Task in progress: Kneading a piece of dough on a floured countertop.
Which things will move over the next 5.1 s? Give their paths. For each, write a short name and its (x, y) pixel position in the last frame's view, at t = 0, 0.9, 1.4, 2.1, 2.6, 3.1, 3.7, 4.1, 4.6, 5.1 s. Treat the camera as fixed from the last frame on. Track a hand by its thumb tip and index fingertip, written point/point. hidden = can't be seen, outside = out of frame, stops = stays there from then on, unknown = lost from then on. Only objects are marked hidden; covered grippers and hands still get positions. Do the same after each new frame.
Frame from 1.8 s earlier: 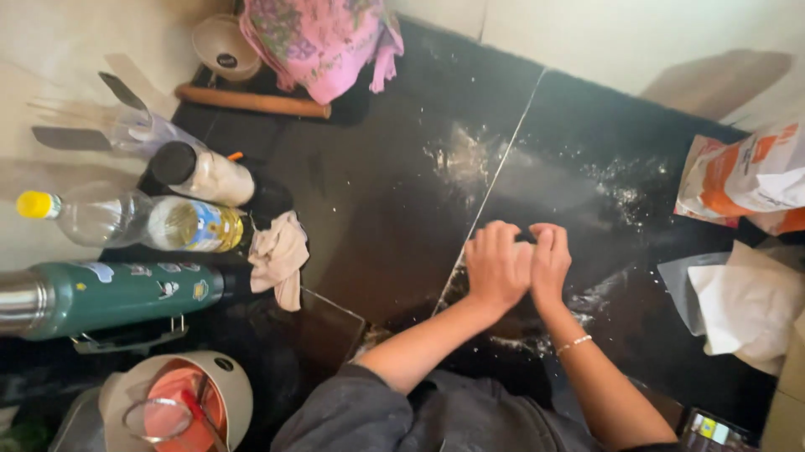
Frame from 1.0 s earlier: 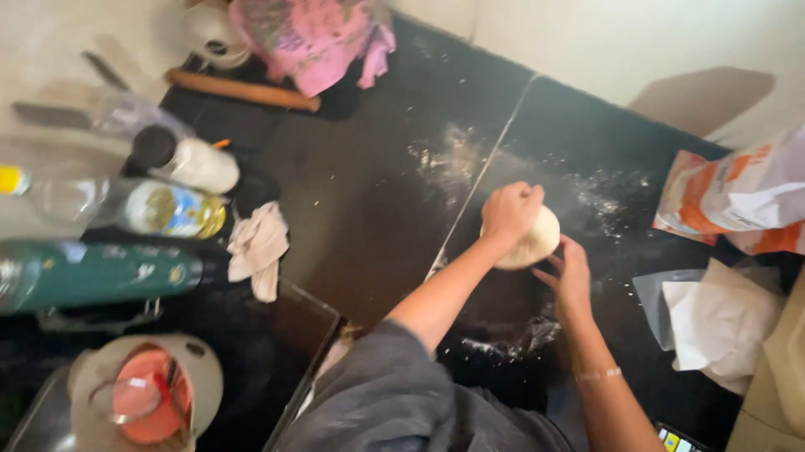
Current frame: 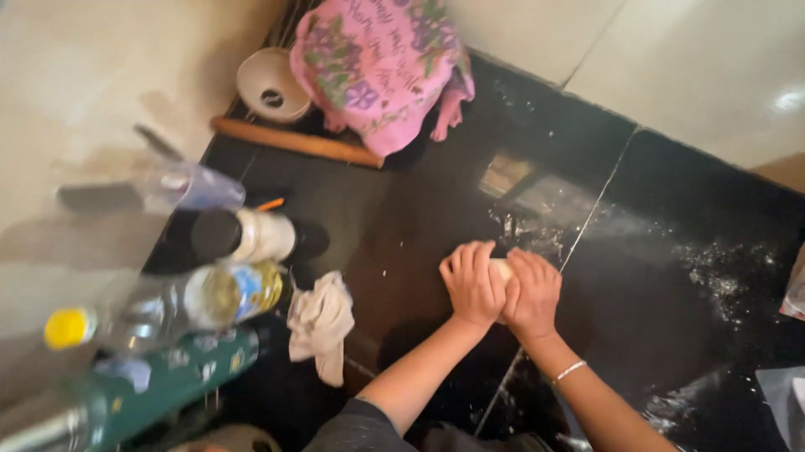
ball of pale dough: (502, 284) (570, 310) (576, 321) (591, 300) (591, 342) (592, 270) (587, 341) (595, 293) (588, 353) (591, 335)
left hand: (496, 265)/(496, 242) (576, 260)/(566, 279) (580, 286)/(582, 278) (613, 253)/(590, 276) (593, 332)/(592, 324) (621, 210)/(607, 217) (588, 327)/(574, 344) (603, 231)/(593, 247) (602, 323)/(585, 329) (606, 319)/(583, 330)
right hand: (510, 279)/(505, 254) (583, 281)/(576, 304) (592, 298)/(587, 317) (620, 253)/(603, 282) (596, 334)/(594, 354) (636, 225)/(626, 246) (595, 332)/(593, 358) (628, 240)/(622, 261) (599, 322)/(602, 331) (597, 313)/(599, 334)

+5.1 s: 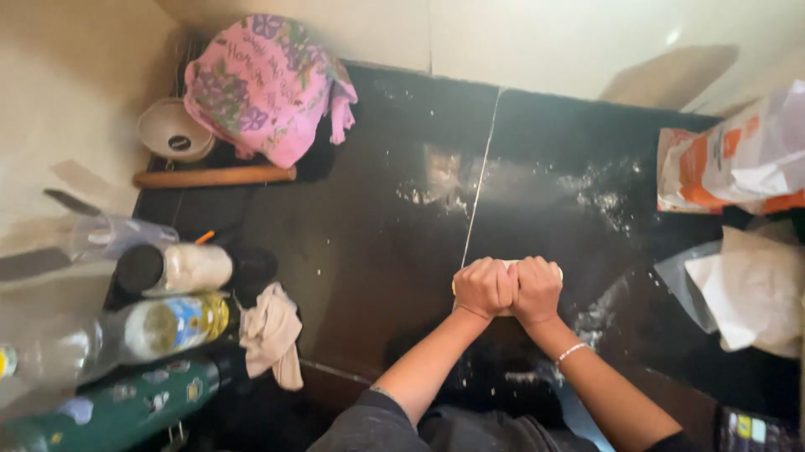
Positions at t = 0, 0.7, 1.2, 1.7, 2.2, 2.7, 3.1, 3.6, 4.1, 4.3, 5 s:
ball of pale dough: (507, 284) (516, 279) (511, 279) (511, 279) (493, 291) (494, 257) (511, 257) (494, 263) (490, 239) (493, 237) (502, 254)
left hand: (512, 265)/(499, 282) (517, 239)/(510, 250) (517, 278)/(508, 287) (505, 282)/(481, 263) (483, 334)/(476, 302) (495, 344)/(500, 298) (503, 353)/(516, 299) (502, 344)/(505, 307) (501, 338)/(508, 285) (502, 339)/(511, 291) (513, 338)/(510, 305)
right hand: (507, 262)/(516, 282) (514, 234)/(521, 246) (509, 281)/(522, 288) (530, 244)/(548, 237) (506, 262)/(515, 282) (505, 196)/(510, 203) (523, 177)/(531, 205) (470, 255)/(487, 280) (474, 177)/(482, 185) (475, 164)/(484, 168) (459, 280)/(484, 282)

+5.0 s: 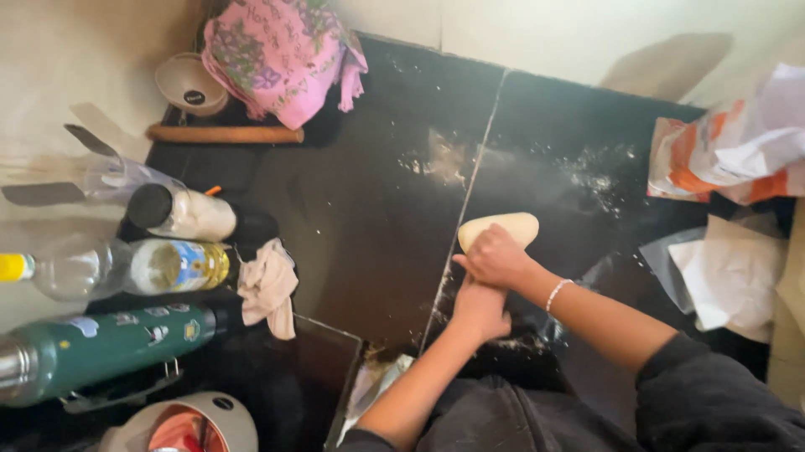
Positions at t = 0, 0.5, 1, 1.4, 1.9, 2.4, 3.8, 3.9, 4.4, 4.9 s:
ball of pale dough: (498, 235) (496, 225) (513, 275) (494, 237) (490, 226) (501, 271) (498, 275) (492, 292) (490, 255) (492, 220)
left hand: (504, 316)/(503, 286) (506, 322)/(515, 278) (503, 338)/(504, 299) (474, 303)/(480, 278) (432, 282)/(431, 262) (499, 226)/(491, 238) (519, 284)/(506, 285) (507, 299)/(493, 308) (484, 241)/(487, 236) (492, 177)/(487, 184)
right hand: (456, 255)/(480, 260) (440, 195)/(460, 189) (488, 282)/(506, 283) (462, 222)/(469, 221) (452, 217)/(459, 206) (544, 317)/(538, 303) (561, 313)/(554, 299) (532, 317)/(526, 299) (493, 251)/(496, 265) (508, 170)/(504, 184)

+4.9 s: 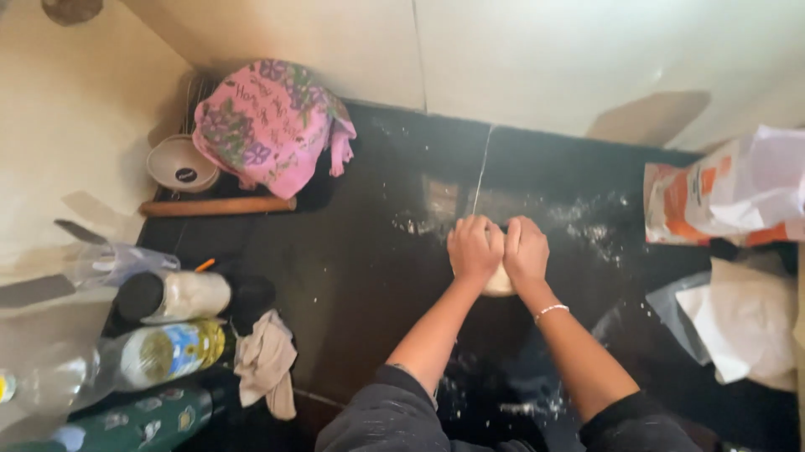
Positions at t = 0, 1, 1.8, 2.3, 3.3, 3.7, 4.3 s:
ball of pale dough: (498, 270) (501, 299) (499, 300) (498, 281) (514, 308) (526, 316) (533, 265)
left hand: (494, 227)/(490, 233) (555, 268)/(539, 237) (531, 281)/(505, 293) (520, 277)/(515, 277) (501, 257)/(496, 276) (533, 277)/(517, 276) (548, 223)/(530, 210)
right hand: (510, 219)/(507, 232) (619, 350)/(617, 335) (556, 307)/(550, 299) (550, 322)/(542, 304) (531, 314)/(541, 294) (545, 336)/(550, 289) (611, 329)/(613, 304)

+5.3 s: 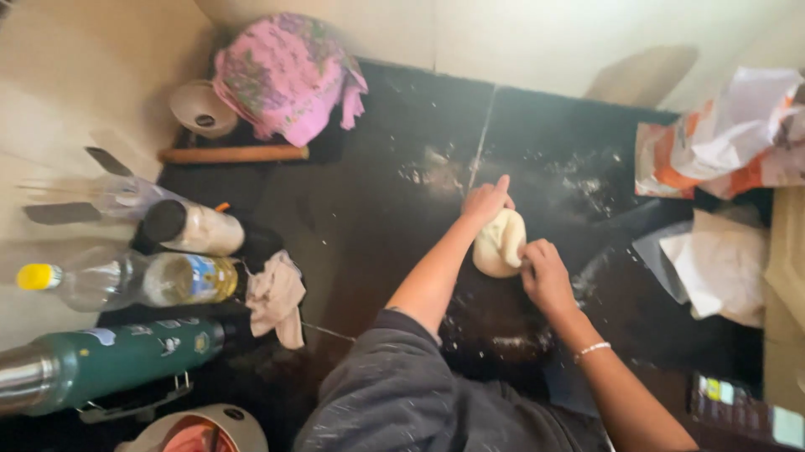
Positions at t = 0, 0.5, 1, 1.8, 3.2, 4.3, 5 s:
ball of pale dough: (499, 242) (504, 255) (507, 212) (505, 246) (495, 240) (503, 244) (493, 223)
left hand: (503, 177)/(511, 211) (541, 237)/(517, 201) (552, 170)/(528, 163) (502, 226)/(492, 231) (485, 231)/(468, 199) (487, 229)/(486, 233) (491, 180)/(484, 185)
right hand: (524, 268)/(520, 261) (566, 294)/(551, 271) (610, 291)/(606, 272) (553, 267)/(545, 254) (504, 232)/(512, 213) (513, 246)/(515, 248) (513, 245)/(518, 252)

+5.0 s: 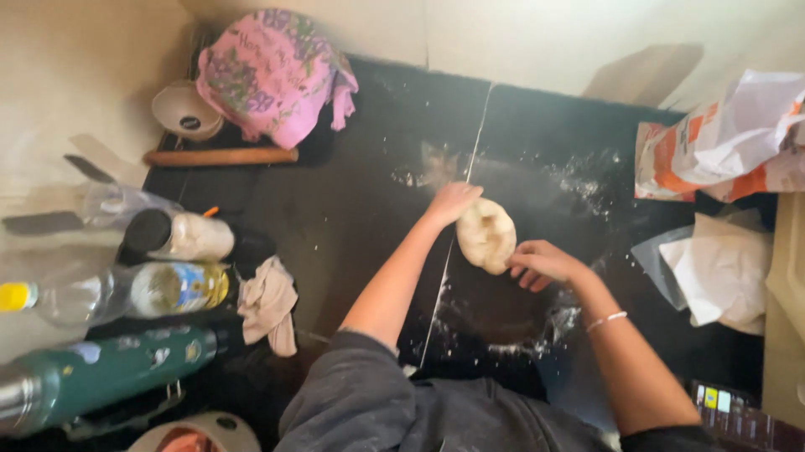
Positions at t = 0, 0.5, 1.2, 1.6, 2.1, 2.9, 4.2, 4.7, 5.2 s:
ball of pale dough: (485, 235) (492, 282) (500, 237) (496, 221) (496, 279) (494, 232) (491, 292) (499, 224) (492, 228)
left hand: (483, 189)/(475, 194) (493, 304)/(499, 297) (511, 217)/(507, 219) (504, 200)/(493, 170) (490, 269)/(494, 264) (497, 211)/(494, 216) (497, 298)/(491, 308) (507, 198)/(503, 201) (496, 198)/(491, 194)
right hand: (508, 258)/(513, 264) (531, 315)/(513, 300) (525, 233)/(529, 231) (507, 232)/(521, 237) (510, 292)/(509, 266) (513, 226)/(518, 231) (509, 313)/(498, 306) (519, 216)/(524, 221) (516, 257)/(519, 242)

